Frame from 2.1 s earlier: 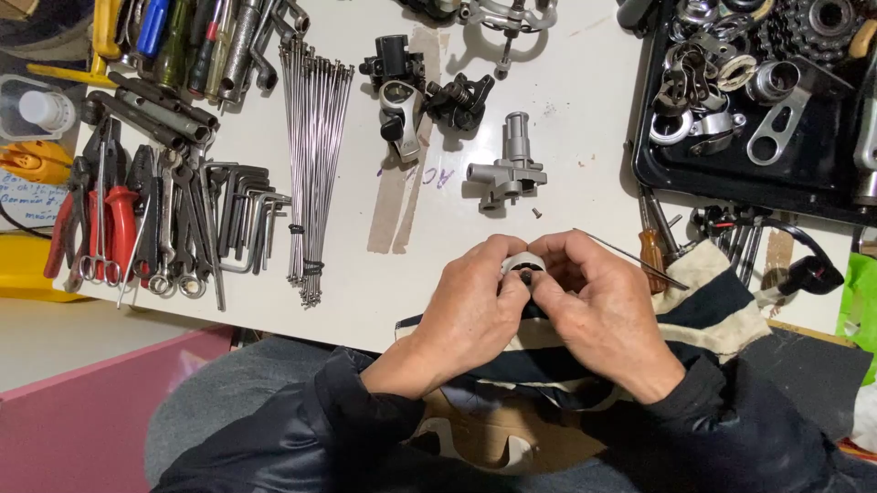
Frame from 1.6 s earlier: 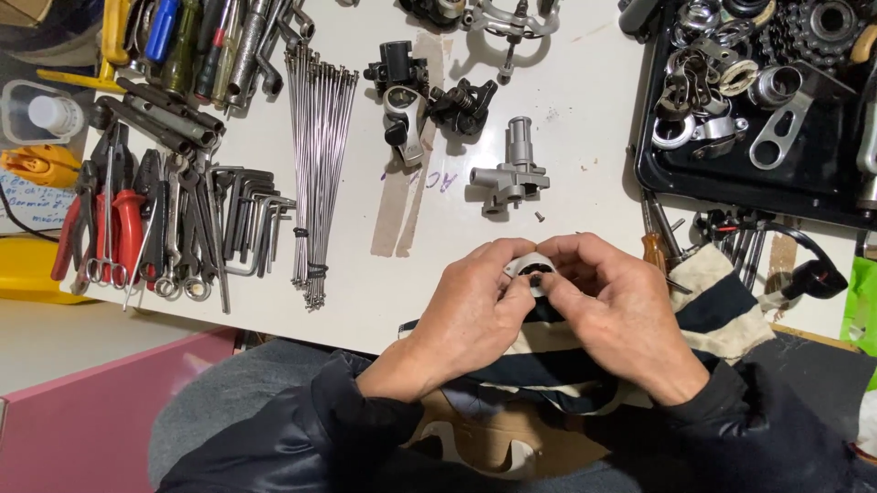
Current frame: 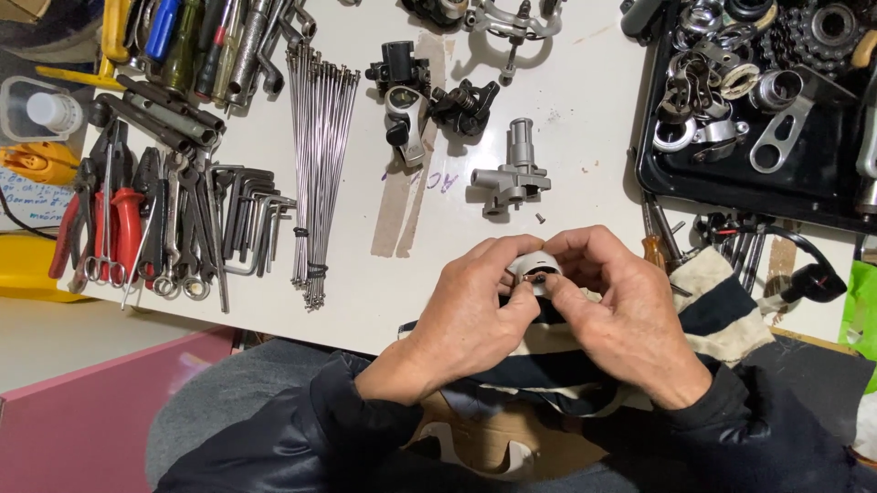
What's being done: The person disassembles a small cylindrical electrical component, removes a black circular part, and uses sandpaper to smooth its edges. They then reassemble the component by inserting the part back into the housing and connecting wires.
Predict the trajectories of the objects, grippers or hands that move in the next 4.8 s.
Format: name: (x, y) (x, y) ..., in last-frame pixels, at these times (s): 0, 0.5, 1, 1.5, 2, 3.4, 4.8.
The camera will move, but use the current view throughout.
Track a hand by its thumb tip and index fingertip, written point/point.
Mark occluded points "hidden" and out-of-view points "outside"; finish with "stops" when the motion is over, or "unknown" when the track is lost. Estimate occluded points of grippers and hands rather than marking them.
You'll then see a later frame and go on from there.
left hand: (524, 283)/(539, 242) (522, 278)/(535, 246) (522, 278)/(541, 252) (521, 283)/(535, 249) (522, 282)/(539, 256) (521, 283)/(537, 259) (521, 287)/(531, 263)
right hand: (554, 279)/(550, 246) (551, 283)/(546, 255) (553, 280)/(545, 258) (553, 277)/(541, 249) (552, 277)/(538, 253) stops

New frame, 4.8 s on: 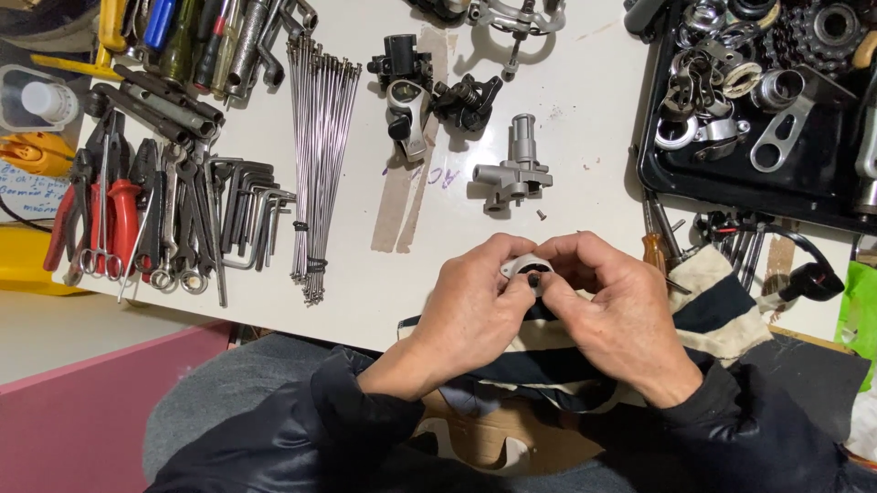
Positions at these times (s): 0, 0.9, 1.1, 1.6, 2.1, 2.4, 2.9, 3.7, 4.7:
small silver cylindrical switch housing: (528, 270) (531, 269) (529, 266) (547, 276) (568, 276) (573, 278) (582, 273) (607, 259) (615, 258)
black contact disc with cable and white connector: (803, 273) (803, 273) (803, 273) (803, 273) (746, 231) (782, 221) (770, 233) (711, 230) (693, 238)
left hand: (522, 283)/(532, 260) (526, 278)/(540, 251) (530, 282)/(543, 246) (544, 286)/(548, 251) (566, 286)/(567, 252) (580, 280)/(580, 255) (583, 276)/(591, 247) (596, 240)/(613, 227) (602, 238)/(608, 224)
right hand: (548, 276)/(537, 253) (551, 276)/(541, 255) (547, 272)/(536, 249) (719, 236)/(725, 206) (760, 245)/(758, 223) (805, 237)/(808, 205) (823, 250)/(801, 220) (760, 243)/(738, 222) (738, 245)/(717, 224)

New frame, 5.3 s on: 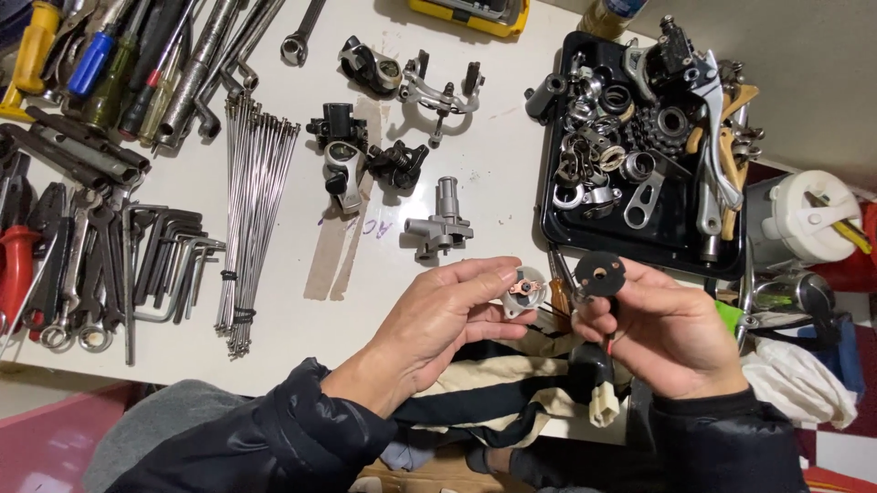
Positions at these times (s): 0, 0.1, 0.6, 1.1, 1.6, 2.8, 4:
small silver cylindrical switch housing: (523, 290) (524, 288) (523, 289) (525, 296) (527, 299) (463, 304) (424, 293)
left hand: (515, 274)/(522, 266) (515, 272)/(524, 268) (515, 272)/(523, 266) (516, 275)/(524, 278) (517, 278)/(526, 283) (453, 288)/(463, 281) (414, 278)/(422, 269)
right hand: (620, 294)/(600, 278) (623, 295)/(612, 283) (622, 291)/(610, 279) (629, 295)/(602, 279) (626, 290)/(617, 284) (621, 294)/(612, 283) (609, 292)/(595, 277)

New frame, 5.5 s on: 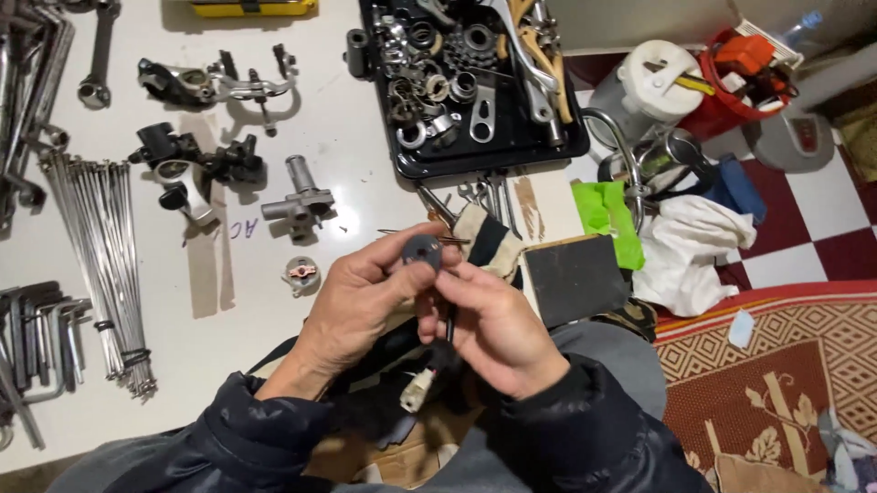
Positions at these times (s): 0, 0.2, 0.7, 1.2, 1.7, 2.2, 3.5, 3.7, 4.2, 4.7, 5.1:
black contact disc with cable and white connector: (422, 255) (426, 239) (469, 262) (453, 247) (413, 308) (397, 337) (386, 233) (371, 229) (349, 223) (377, 388) (380, 383)
dark folded sandpaper sheet: (575, 278) (572, 279) (564, 281) (627, 239) (433, 222) (417, 208) (433, 218) (459, 232) (455, 282) (442, 298) (440, 302)
left hand: (436, 267)/(441, 221) (434, 241)/(440, 211) (475, 274)/(481, 232) (460, 264)/(461, 229) (429, 259)/(429, 214) (413, 259)/(407, 220) (383, 252)/(383, 223) (367, 249)/(365, 214) (355, 249)/(385, 222) (414, 271)/(420, 279) (410, 271)/(422, 274)
right hand: (438, 272)/(418, 272) (519, 266)/(532, 235) (572, 278)/(615, 251) (646, 225)/(672, 220) (457, 252)/(444, 231) (436, 251)/(416, 232) (480, 225)/(456, 207) (504, 207)/(491, 193) (481, 234)/(494, 229) (458, 245)/(461, 227) (458, 238)/(449, 225)

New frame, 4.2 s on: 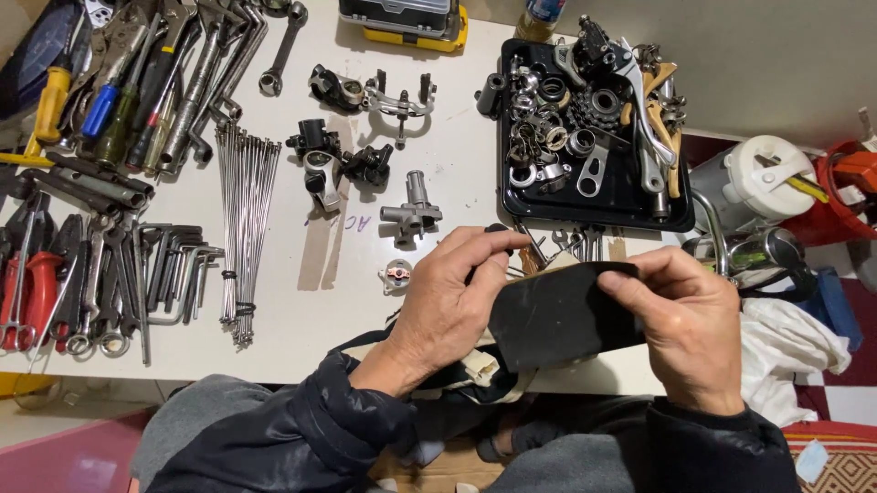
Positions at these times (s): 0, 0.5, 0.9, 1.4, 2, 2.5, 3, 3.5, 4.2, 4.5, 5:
black contact disc with cable and white connector: (497, 233) (476, 389) (476, 386) (532, 274) (540, 283) (538, 290) (542, 292) (544, 295) (545, 298) (540, 293) (544, 300)
dark folded sandpaper sheet: (565, 315) (553, 325) (548, 329) (546, 362) (544, 381) (549, 383) (551, 393) (560, 401) (578, 388) (573, 401) (556, 404)
left hand: (499, 257)/(527, 241) (541, 293)/(540, 302) (535, 291)/(539, 298) (522, 287)/(536, 235) (525, 298)/(549, 264) (521, 305)/(550, 279) (527, 306)/(551, 283) (529, 307)/(552, 281) (528, 305)/(546, 284) (523, 298)/(542, 277) (528, 306)/(549, 283)
right hand: (603, 277)/(619, 276) (578, 282)/(585, 266) (579, 275)/(573, 261) (579, 299)/(566, 284) (557, 297)/(566, 291) (559, 298)/(572, 292) (558, 308)/(576, 301) (567, 315)/(583, 306) (595, 301)/(610, 289) (582, 317)/(597, 305) (556, 320)/(576, 311)

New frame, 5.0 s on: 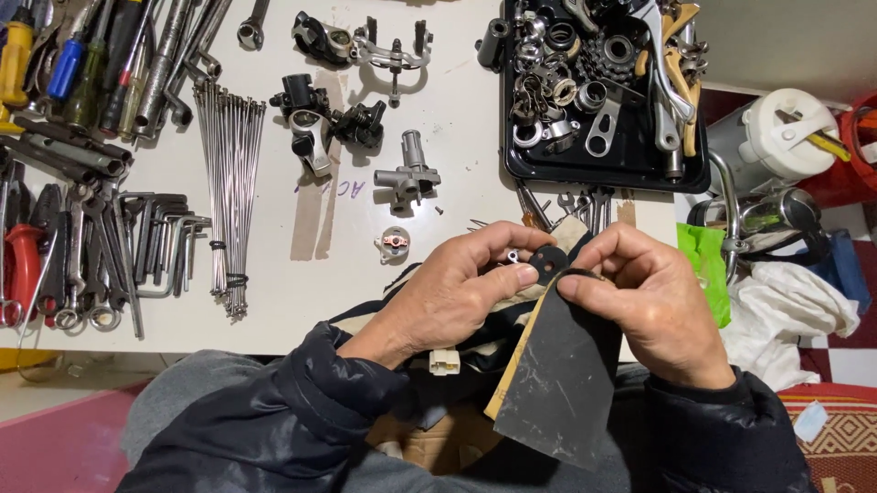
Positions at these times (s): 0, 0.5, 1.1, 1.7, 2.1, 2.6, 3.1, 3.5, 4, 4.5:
left hand: (531, 271)/(553, 247) (535, 280)/(562, 258) (538, 287)/(556, 249) (530, 282)/(541, 254) (531, 282)/(540, 257) (532, 286)/(543, 259) (534, 284)/(544, 261) (537, 286)/(546, 265) (534, 283)/(543, 266) (531, 279)/(540, 257)
right hand: (561, 286)/(582, 276) (577, 276)/(598, 263) (564, 283)/(581, 267) (549, 288)/(568, 278) (549, 292)/(567, 282) (561, 292)/(580, 281) (553, 298)/(571, 291) (561, 295)/(582, 288) (559, 296)/(578, 289) (555, 292)/(575, 284)

